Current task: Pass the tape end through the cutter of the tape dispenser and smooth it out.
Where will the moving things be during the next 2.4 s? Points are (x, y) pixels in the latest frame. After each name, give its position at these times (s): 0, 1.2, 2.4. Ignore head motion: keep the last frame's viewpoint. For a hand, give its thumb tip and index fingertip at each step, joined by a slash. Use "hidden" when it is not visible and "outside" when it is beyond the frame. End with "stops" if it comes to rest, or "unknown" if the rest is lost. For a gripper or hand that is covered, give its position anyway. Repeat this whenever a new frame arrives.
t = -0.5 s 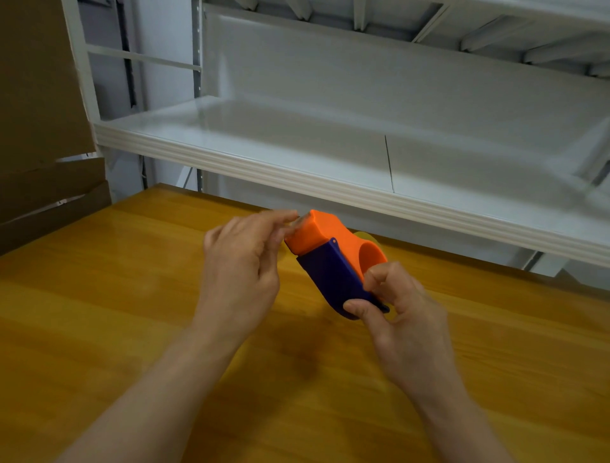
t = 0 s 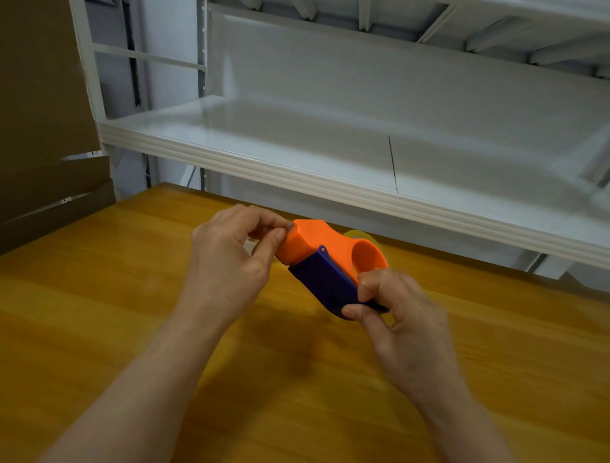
orange and blue tape dispenser: (333, 264) (333, 284) (340, 297)
left hand: (286, 227)/(289, 223) (335, 323)/(317, 330) (289, 291)/(275, 299)
right hand: (349, 312)/(358, 298) (340, 327)/(343, 306) (356, 290)/(367, 278)

